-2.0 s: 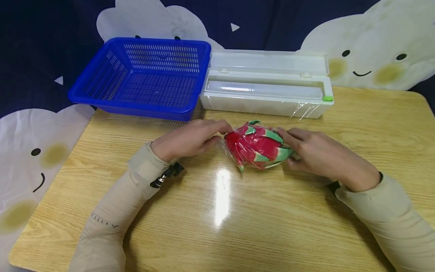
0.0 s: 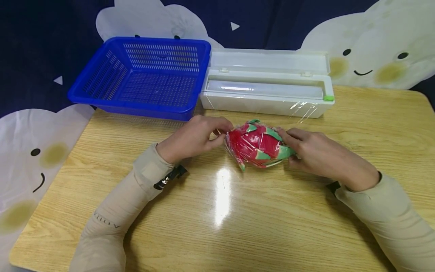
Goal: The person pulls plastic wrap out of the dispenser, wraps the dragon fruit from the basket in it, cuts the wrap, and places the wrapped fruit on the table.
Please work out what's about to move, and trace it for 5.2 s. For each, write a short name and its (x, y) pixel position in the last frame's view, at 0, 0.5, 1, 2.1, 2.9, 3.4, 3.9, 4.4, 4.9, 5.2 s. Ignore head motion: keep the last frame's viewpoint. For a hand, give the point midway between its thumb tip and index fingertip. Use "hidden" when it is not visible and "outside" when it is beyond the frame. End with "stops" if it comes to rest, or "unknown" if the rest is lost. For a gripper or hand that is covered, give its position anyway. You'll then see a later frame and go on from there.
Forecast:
red and green dragon fruit: (258, 145) (258, 144) (259, 143) (258, 145) (259, 148) (259, 150) (258, 152) stops
left hand: (232, 133) (234, 138) (236, 137) (234, 141) (234, 147) (235, 148) (234, 150) (235, 151) stops
right hand: (284, 144) (285, 144) (285, 143) (283, 143) (283, 146) (283, 147) (283, 148) (283, 149) (282, 153) (281, 158)

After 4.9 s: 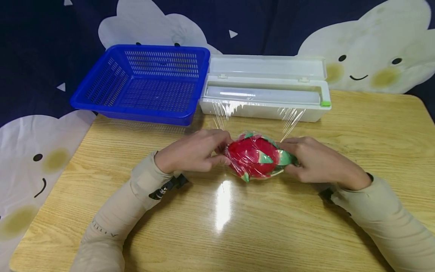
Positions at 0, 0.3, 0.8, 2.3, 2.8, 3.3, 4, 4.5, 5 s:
red and green dragon fruit: (256, 157) (255, 158) (255, 159) (254, 164) (254, 167) (254, 168) (253, 169) (253, 166) (253, 164)
right hand: (280, 156) (279, 162) (278, 163) (281, 172) (282, 174) (283, 175) (282, 178) (281, 174) (280, 164)

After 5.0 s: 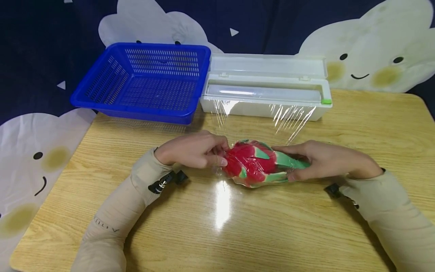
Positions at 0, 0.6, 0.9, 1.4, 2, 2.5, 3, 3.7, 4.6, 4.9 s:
right hand: (280, 163) (291, 158) (294, 162) (288, 165) (287, 171) (282, 165) (287, 168) (285, 169) (285, 160) (284, 158)

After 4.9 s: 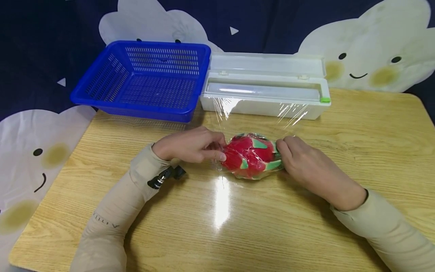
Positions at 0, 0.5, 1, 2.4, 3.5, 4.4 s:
left hand: (227, 157) (226, 157) (225, 158) (226, 153) (225, 155) (227, 148)
right hand: (283, 156) (286, 147) (285, 146) (283, 146) (279, 156) (278, 153)

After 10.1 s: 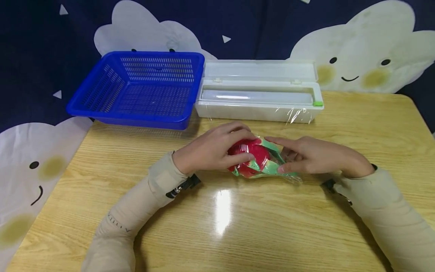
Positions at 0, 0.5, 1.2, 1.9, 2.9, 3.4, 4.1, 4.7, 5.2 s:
sheet of clear plastic wrap: (260, 131) (265, 131) (273, 131) stops
left hand: (256, 149) (255, 142) (246, 112) (252, 104) (284, 91) (305, 91) (324, 98) (319, 103) (320, 96)
right hand: (273, 156) (282, 150) (307, 117) (320, 103) (312, 103) (312, 102) (310, 105) (312, 108) (311, 110)

